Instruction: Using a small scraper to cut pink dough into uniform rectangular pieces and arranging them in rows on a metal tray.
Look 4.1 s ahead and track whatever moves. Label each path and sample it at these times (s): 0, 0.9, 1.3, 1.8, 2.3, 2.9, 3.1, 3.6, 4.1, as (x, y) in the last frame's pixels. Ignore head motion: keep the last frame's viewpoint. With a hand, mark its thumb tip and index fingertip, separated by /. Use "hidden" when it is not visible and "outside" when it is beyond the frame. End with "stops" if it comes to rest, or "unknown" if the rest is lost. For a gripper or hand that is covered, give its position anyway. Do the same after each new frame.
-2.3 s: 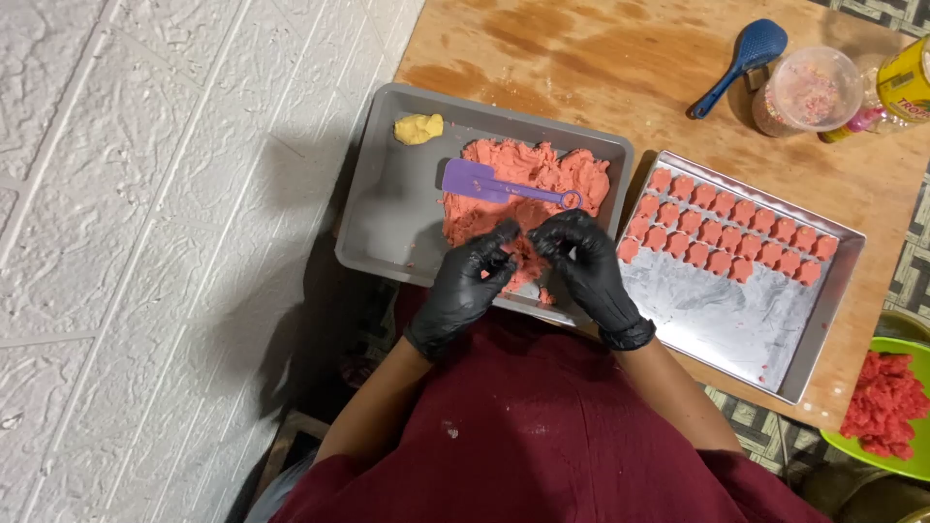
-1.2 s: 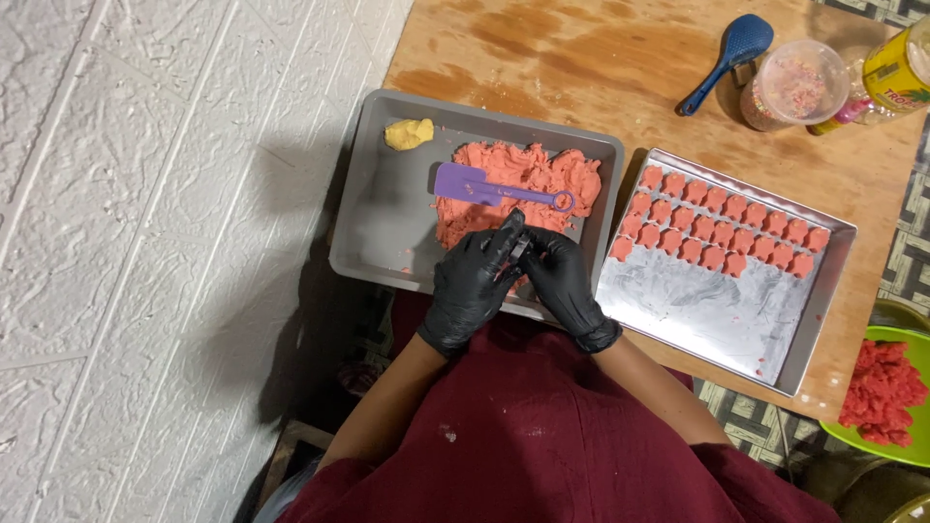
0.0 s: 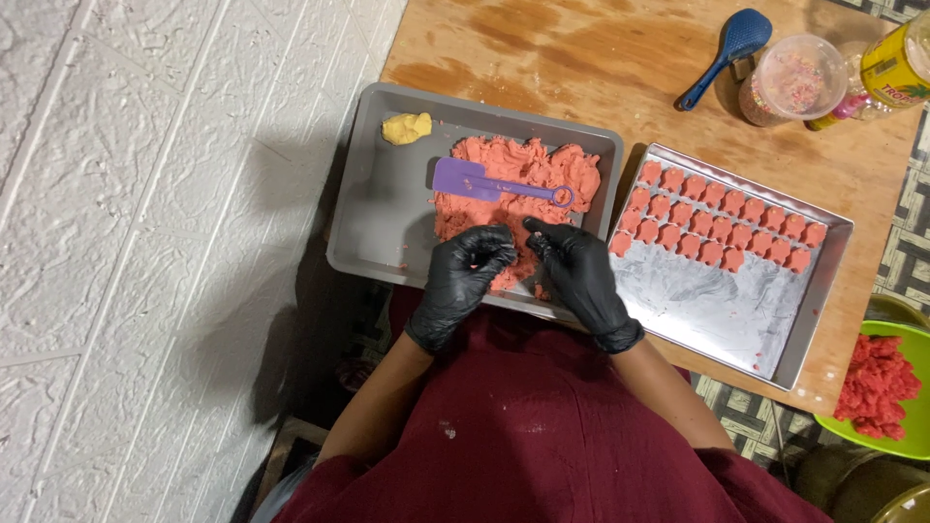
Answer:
small metal cookie cutter: (532, 240) (512, 258) (513, 261) (474, 241) stops
left hand: (515, 249)/(509, 237) (514, 241)/(509, 230) (510, 251)/(509, 226) (477, 234)/(476, 223) (469, 228)/(468, 211) (480, 243)/(471, 211) (483, 243)/(476, 217) (485, 240)/(482, 214) (478, 236)/(473, 209)
right hand: (535, 240)/(525, 225) (504, 261)/(505, 233) (514, 269)/(503, 240) (538, 258)/(525, 230) (533, 272)/(524, 244) (519, 288)/(516, 268) (522, 281)/(519, 257) (530, 283)/(527, 258) (532, 288)/(530, 263)

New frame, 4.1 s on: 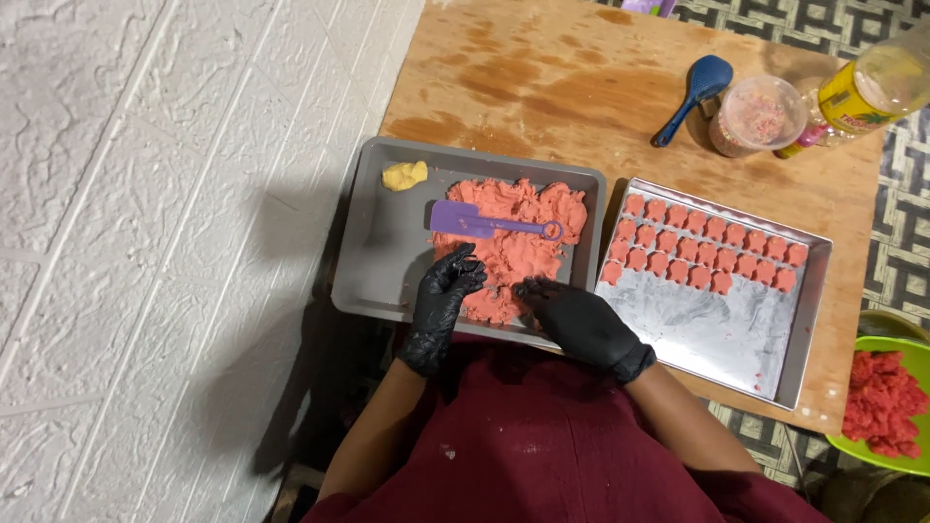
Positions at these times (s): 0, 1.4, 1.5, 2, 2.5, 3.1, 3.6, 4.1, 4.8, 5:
right hand: (529, 318)/(526, 294) (505, 327)/(508, 306) (512, 310)/(510, 297) (533, 304)/(530, 276) (515, 312)/(518, 284) (505, 335)/(517, 304) (509, 342)/(511, 308) (510, 345)/(512, 299) (517, 325)/(530, 277) (510, 336)/(523, 285)

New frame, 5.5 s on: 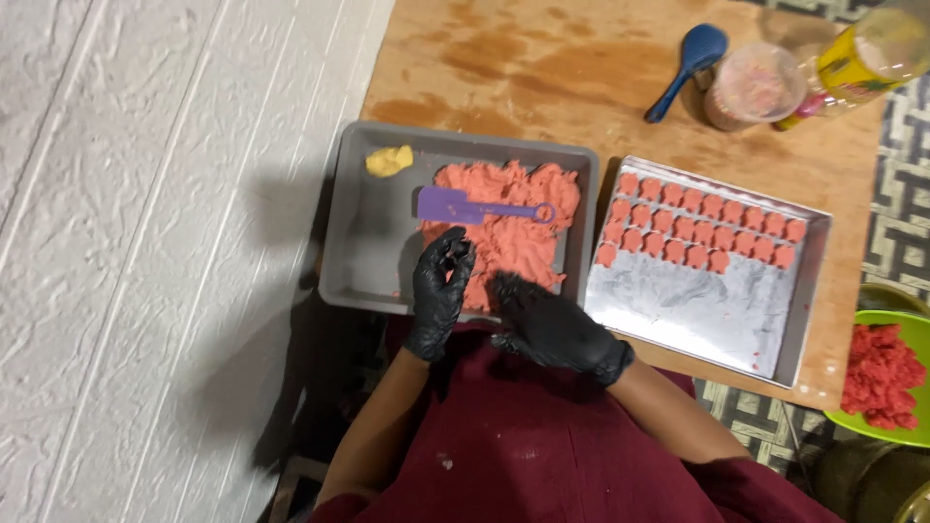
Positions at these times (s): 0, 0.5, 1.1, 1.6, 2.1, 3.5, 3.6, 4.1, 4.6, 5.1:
small metal cookie cutter: (456, 254) (458, 256) (502, 278) (514, 272) (517, 274) (519, 276) stops
left hand: (468, 252)/(456, 227) (472, 257)/(460, 231) (514, 290)/(506, 263) (508, 285)/(510, 256) (516, 280)/(513, 274) (525, 282)/(529, 254) (536, 284)/(532, 238) (512, 276)/(514, 249) (505, 277)/(510, 243) (510, 294)/(529, 268)
right hand: (487, 343)/(495, 293) (490, 353)/(493, 296) (524, 314)/(536, 266) (557, 295)/(549, 272) (533, 285)/(533, 263) (516, 283)/(532, 255) (535, 295)/(535, 272) (546, 291)/(540, 263) (545, 300)/(545, 290) (542, 295)/(530, 261)

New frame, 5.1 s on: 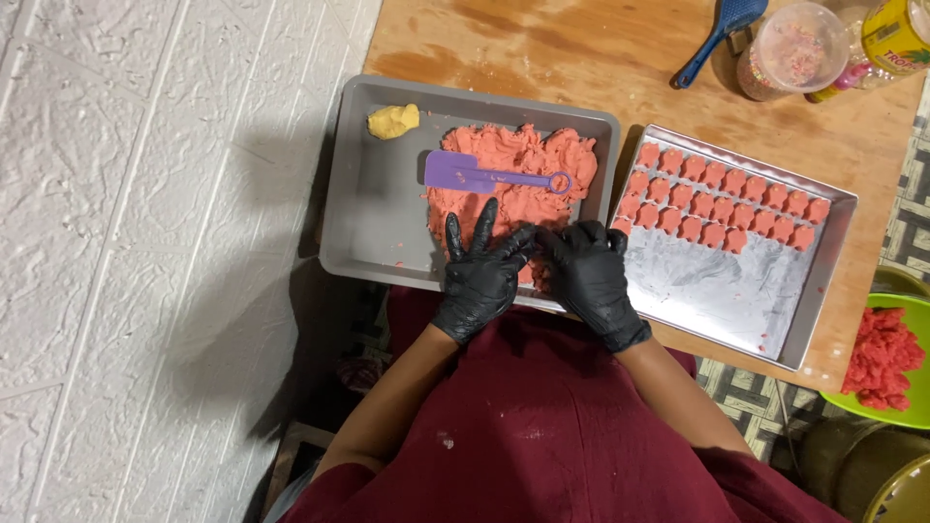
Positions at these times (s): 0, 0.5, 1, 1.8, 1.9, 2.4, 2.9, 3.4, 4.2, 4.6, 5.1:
left hand: (518, 267)/(539, 240) (545, 311)/(532, 244) (543, 314)/(529, 233) (539, 318)/(538, 250) (538, 317)/(538, 249) (531, 308)/(518, 230) (534, 310)/(518, 232) (528, 314)/(518, 228) (529, 314)/(518, 224) (515, 293)/(519, 223) (525, 299)/(521, 220)
right hand: (550, 269)/(540, 234) (526, 262)/(544, 239) (539, 275)/(553, 245) (560, 254)/(564, 225) (563, 251)/(566, 224) (534, 285)/(525, 248) (534, 273)/(525, 240) (526, 269)/(518, 234) (522, 290)/(510, 256) (531, 289)/(521, 250) (534, 273)/(526, 230)

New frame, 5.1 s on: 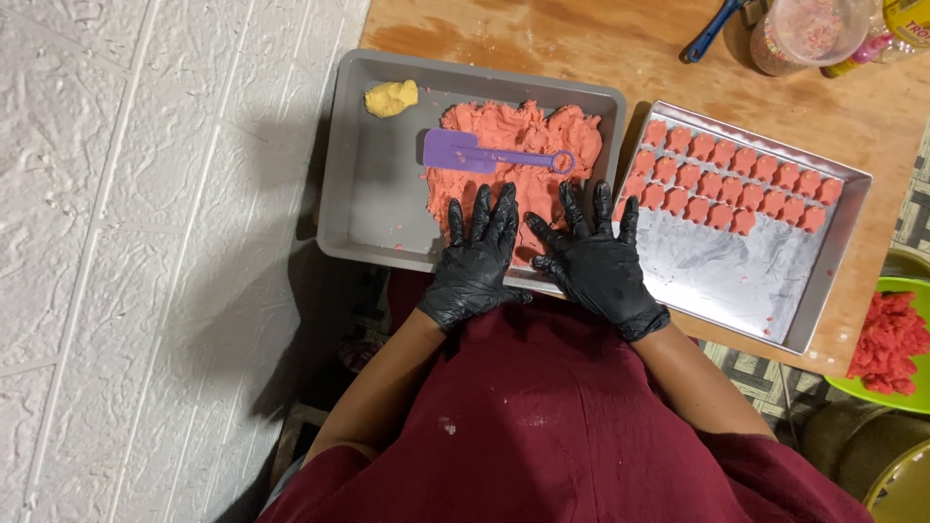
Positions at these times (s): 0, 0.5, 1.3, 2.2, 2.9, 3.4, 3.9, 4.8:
left hand: (526, 284)/(521, 204) (524, 255)/(523, 201) (529, 242)/(532, 212) (533, 244)/(539, 202) (528, 246)/(538, 212) (537, 237)/(541, 194) (533, 242)/(535, 202) (518, 225)/(530, 195)
right hand: (535, 258)/(527, 214) (582, 239)/(569, 204) (569, 248)/(569, 237) (554, 238)/(567, 233) (567, 230)/(581, 245) (546, 247)/(556, 237) (540, 250)/(556, 243) (535, 248)/(552, 229)

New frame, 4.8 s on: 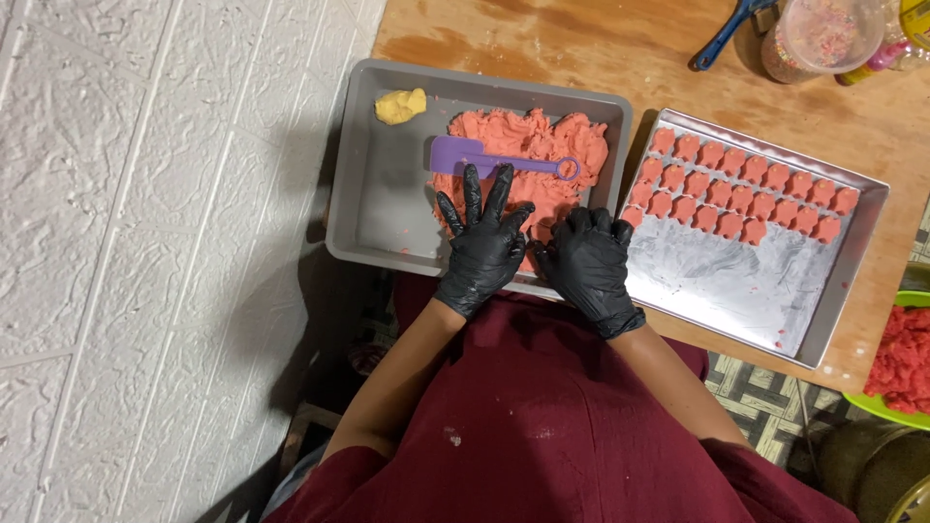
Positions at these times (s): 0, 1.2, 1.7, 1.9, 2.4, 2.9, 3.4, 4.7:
purple plastic spatula: (497, 161) (496, 162) (530, 207) (522, 237) (530, 229) (554, 189) (571, 209) (548, 255)
small metal cookie cutter: (533, 235) (479, 224) (475, 215) (486, 209) (494, 229) (477, 229) (470, 214) (499, 220)
left hand: (523, 231)/(535, 201) (471, 214)/(470, 206) (490, 226)/(480, 190) (490, 227)/(486, 182) (510, 237)/(503, 204) (495, 241)/(489, 204) (474, 220)/(476, 185) (494, 222)/(495, 197)
right hand: (540, 254)/(558, 235) (518, 169)/(514, 153) (542, 233)/(537, 204) (551, 246)/(535, 227) (563, 246)/(542, 215) (570, 228)/(567, 189) (591, 247)/(584, 219) (545, 254)/(560, 248)

